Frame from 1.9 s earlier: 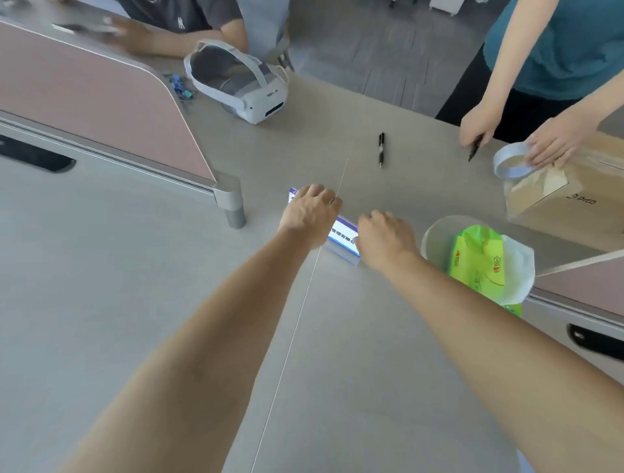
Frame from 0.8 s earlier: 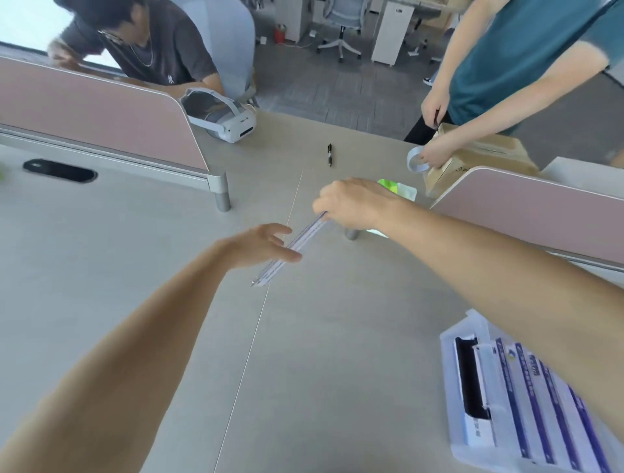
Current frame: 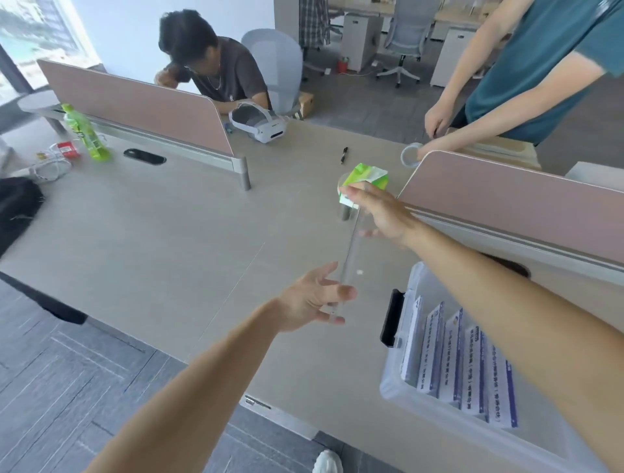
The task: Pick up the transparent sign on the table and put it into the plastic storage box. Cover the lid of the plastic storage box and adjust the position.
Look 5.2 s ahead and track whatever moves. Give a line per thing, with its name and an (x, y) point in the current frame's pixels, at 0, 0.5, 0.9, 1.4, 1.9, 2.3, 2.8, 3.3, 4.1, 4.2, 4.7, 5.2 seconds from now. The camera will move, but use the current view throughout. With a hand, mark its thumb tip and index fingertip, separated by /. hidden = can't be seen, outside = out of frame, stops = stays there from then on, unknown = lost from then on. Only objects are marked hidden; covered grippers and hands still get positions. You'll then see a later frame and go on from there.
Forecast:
transparent acrylic sign with blue-and-white label: (348, 261) (450, 324) (584, 373) (565, 377) (524, 380) (522, 376) (522, 377) (520, 376) (585, 362) stops
left hand: (358, 295)/(341, 276) (464, 383)/(448, 332) (598, 440)/(567, 388) (580, 420)/(569, 413) (535, 427)/(519, 409) (529, 425)/(513, 405) (527, 426)/(514, 407) (528, 424)/(494, 378) (547, 371)/(536, 373) (550, 362)/(539, 368) outside outside
right hand: (342, 191)/(338, 195) (456, 240)/(464, 253) (610, 287)/(599, 289) (546, 317)/(530, 330) (516, 330)/(507, 344) (508, 325)/(501, 342) (500, 321)/(496, 334) (502, 314)/(491, 329) (559, 324)/(568, 346) (588, 340)/(589, 352) outside outside

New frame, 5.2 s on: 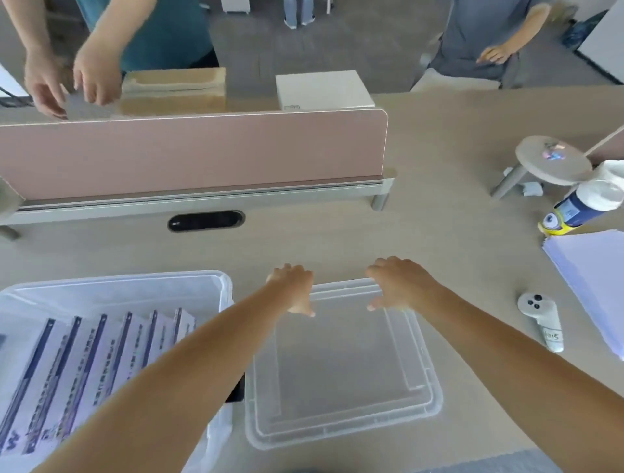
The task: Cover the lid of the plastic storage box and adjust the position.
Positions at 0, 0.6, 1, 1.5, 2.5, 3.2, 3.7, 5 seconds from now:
clear plastic box lid: (339, 361) (341, 356) (341, 356) (371, 312) (112, 298) (75, 376) (97, 372) (121, 332)
clear plastic storage box with black latches: (107, 375) (107, 375) (107, 375) (107, 375) (107, 375) (107, 375) (107, 375) (139, 340)
left hand: (316, 313)/(303, 286) (298, 309)/(297, 291) (308, 299)/(299, 280) (337, 252)/(330, 234) outside outside outside (60, 328)/outside
right hand: (367, 306)/(377, 284) (356, 303)/(351, 278) (357, 292)/(356, 278) (402, 273)/(415, 261) (191, 296)/(208, 258) (209, 352)/(234, 331) (218, 336)/(233, 328) (161, 313)/(236, 288)

